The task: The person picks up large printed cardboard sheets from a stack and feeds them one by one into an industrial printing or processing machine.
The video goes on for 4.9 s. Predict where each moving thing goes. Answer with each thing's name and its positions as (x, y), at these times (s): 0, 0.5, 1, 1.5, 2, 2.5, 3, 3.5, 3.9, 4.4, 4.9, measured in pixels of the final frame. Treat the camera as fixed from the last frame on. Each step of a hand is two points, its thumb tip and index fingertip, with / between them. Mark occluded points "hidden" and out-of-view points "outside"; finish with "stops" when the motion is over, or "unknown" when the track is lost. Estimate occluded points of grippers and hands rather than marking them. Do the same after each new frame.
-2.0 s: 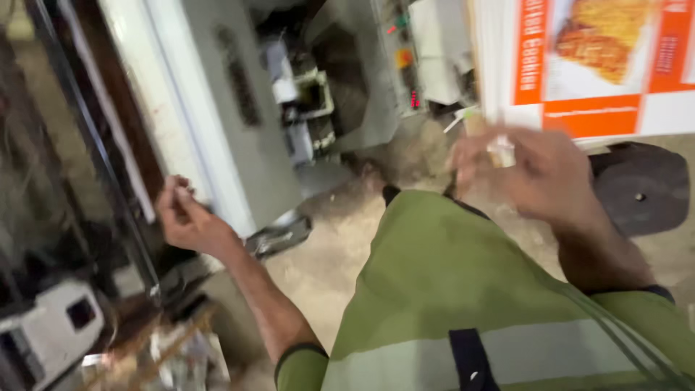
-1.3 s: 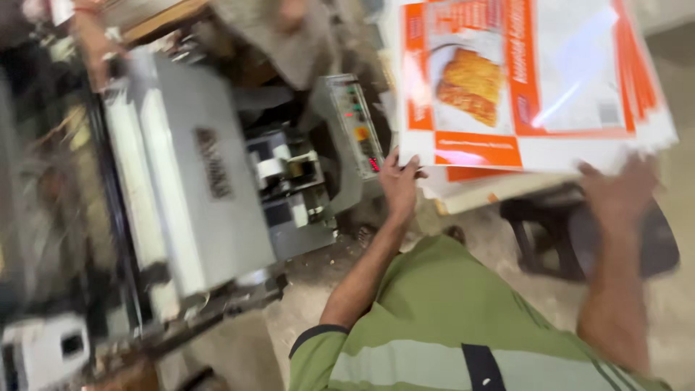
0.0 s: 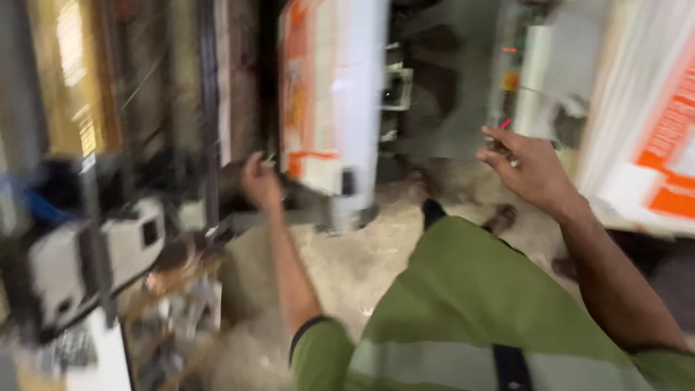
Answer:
printed cookie box sheet: (665, 141) outside outside (461, 58) (383, 71) hidden hidden hidden hidden hidden hidden
printed cookie box sheet: hidden hidden outside outside hidden hidden outside (516, 33) (438, 66) (419, 79) (393, 98)
left hand: (263, 164)/(259, 152) (559, 176)/(546, 157) (568, 130)/(561, 101) (358, 150)/(350, 137) (317, 150)/(312, 149) (445, 126)/(445, 118) (647, 145)/(637, 122) (380, 146)/(372, 132) (350, 160)/(345, 153) (314, 144)/(312, 135) (636, 160)/(628, 135)
right hand: (483, 159)/(487, 132) outside outside (539, 123)/(554, 99) (463, 132)/(468, 112) unknown

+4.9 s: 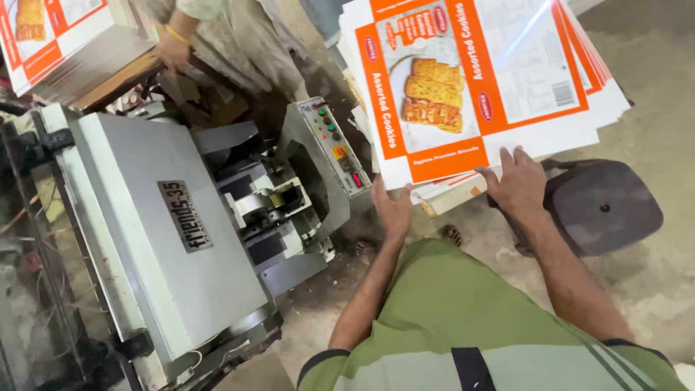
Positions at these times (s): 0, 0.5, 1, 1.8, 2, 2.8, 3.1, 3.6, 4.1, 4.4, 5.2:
printed cookie box sheet: (196, 259) (141, 314) hidden hidden hidden hidden hidden hidden hidden hidden hidden
printed cookie box sheet: (478, 76) (341, 147) (240, 202) hidden hidden (181, 270) hidden hidden hidden hidden hidden
printed cookie box sheet: hidden (506, 114) (506, 114) (493, 49) (478, 46) (354, 89) (303, 155) (281, 191) hidden hidden hidden
printed cookie box sheet: hidden hidden hidden hidden hidden (489, 121) (489, 121) (478, 89) (467, 57) (462, 63) (295, 151)
left hand: (403, 189)/(384, 177) (250, 228)/(234, 218) (252, 286)/(243, 280) (202, 262)/(200, 256) (346, 188)/(333, 176) (255, 247)/(235, 238) (259, 276)/(248, 270) (253, 292)/(249, 288) (258, 223)/(256, 217) (397, 181)/(376, 169) (264, 268)/(252, 261)
right hand: (485, 170)/(508, 151) (459, 162)/(454, 143) (323, 200)/(325, 178) (456, 137)/(477, 118) (479, 143)/(506, 126) (421, 159)/(422, 141) (340, 190)/(342, 171) (296, 218)/(293, 202) (499, 134)/(521, 114) (477, 153)/(499, 134) (359, 183)/(357, 161)

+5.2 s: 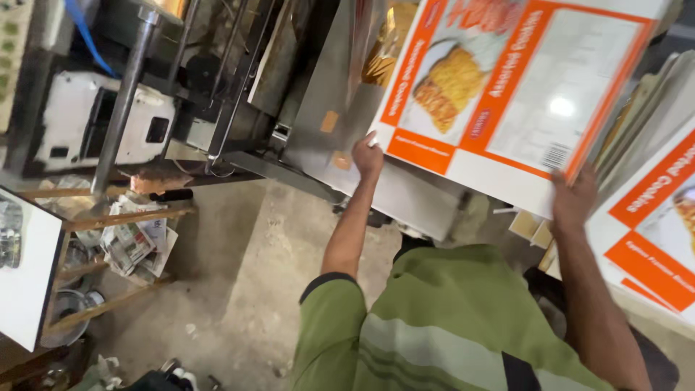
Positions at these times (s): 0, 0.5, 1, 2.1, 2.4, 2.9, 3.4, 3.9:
printed cookie box sheet: (505, 81) (428, 92) hidden hidden hidden hidden hidden hidden
printed cookie box sheet: (657, 223) outside outside (570, 80) (467, 86) (379, 65) hidden hidden
printed cookie box sheet: hidden hidden hidden (681, 206) (681, 206) (681, 206) outside outside
left hand: (376, 141)/(374, 127) (339, 147)/(337, 149) (415, 90)/(418, 82) (412, 136)/(409, 119) (363, 151)/(360, 141) (324, 101)/(323, 95) (599, 183)/(593, 150) (638, 124)/(641, 96)
right hand: (556, 172)/(579, 155) (478, 150)/(487, 139) outside (618, 183)/(643, 166) (521, 167)/(538, 153) (543, 163)/(553, 144) (693, 248)/outside outside

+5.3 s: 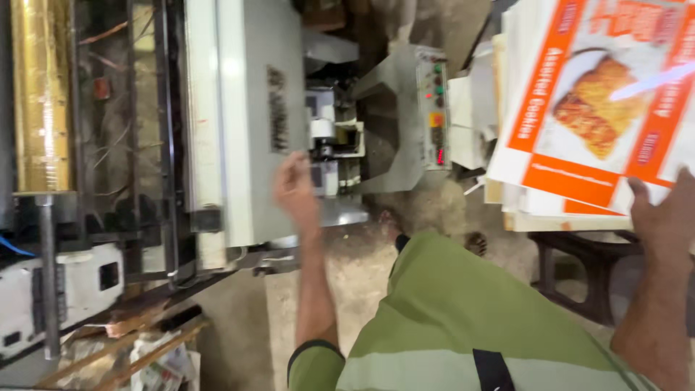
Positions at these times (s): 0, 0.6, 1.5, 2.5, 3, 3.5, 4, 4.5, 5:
printed cookie box sheet: (646, 103) (649, 121) (369, 114) hidden hidden hidden hidden hidden hidden
printed cookie box sheet: hidden outside hidden (687, 85) (671, 107) (378, 101) (313, 111) hidden hidden
printed cookie box sheet: hidden hidden hidden hidden hidden (584, 168) (639, 123) (692, 80) outside
left hand: (302, 167)/(300, 159) (494, 162)/(488, 146) (303, 203)/(295, 195) (527, 166)/(507, 142) (488, 115)/(483, 83) (320, 183)/(313, 173) (275, 180)/(272, 173) (473, 147)/(467, 140) (556, 138)/(549, 114)
right hand: (626, 186)/(667, 180) (670, 232)/outside (440, 177)/(445, 160) (628, 189)/(680, 179) outside/(694, 192) (449, 134)/(460, 113) (399, 147)/(399, 127) (644, 178)/outside outside

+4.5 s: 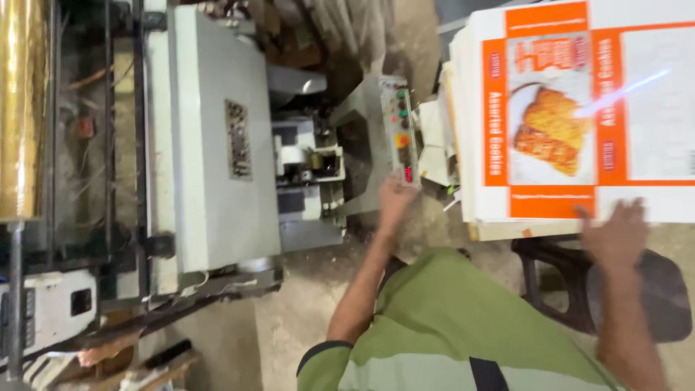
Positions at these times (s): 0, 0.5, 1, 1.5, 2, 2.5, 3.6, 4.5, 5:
printed cookie box sheet: (603, 114) (594, 144) (367, 137) (320, 154) hidden hidden hidden hidden hidden
printed cookie box sheet: hidden outside outside (661, 143) (627, 137) (601, 107) (333, 152) hidden hidden
printed cookie box sheet: hidden hidden hidden hidden hidden outside hidden (639, 103) (582, 123)
left hand: (415, 186)/(410, 180) (467, 179)/(458, 158) (299, 217)/(290, 206) (276, 234)/(273, 229) (276, 185)/(277, 180) (475, 177)/(469, 167) (288, 232)/(285, 226) (507, 187)/(490, 167) (427, 152)/(413, 125)
right hand: (576, 207)/(627, 198) (668, 240)/outside (437, 187)/(444, 171) (371, 197)/(380, 186) (588, 188)/(627, 178) (613, 194)/(630, 189) (396, 191)/(402, 179) (610, 195)/(645, 189) (638, 217)/(642, 197)

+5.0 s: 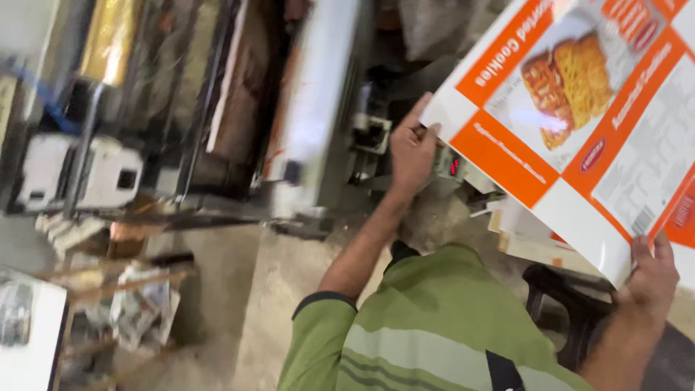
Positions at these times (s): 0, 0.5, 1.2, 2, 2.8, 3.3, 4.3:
printed cookie box sheet: (603, 130) (389, 112) hidden hidden hidden hidden hidden
printed cookie box sheet: (682, 223) (682, 223) (682, 223) (629, 124) (386, 108) hidden hidden
printed cookie box sheet: hidden hidden hidden outside outside outside (631, 122)
left hand: (437, 126)/(429, 96) (316, 180)/(312, 170) (228, 149)/(229, 140) (491, 148)/(486, 127) (317, 185)/(312, 177) (275, 137)/(276, 131) (469, 128)/(465, 100)
right hand: (635, 239)/(645, 221) (443, 164)/(460, 149) (471, 157)/(487, 139) (670, 239)/outside (441, 160)/(453, 143) (493, 152)/(507, 134) (675, 232)/(680, 217)

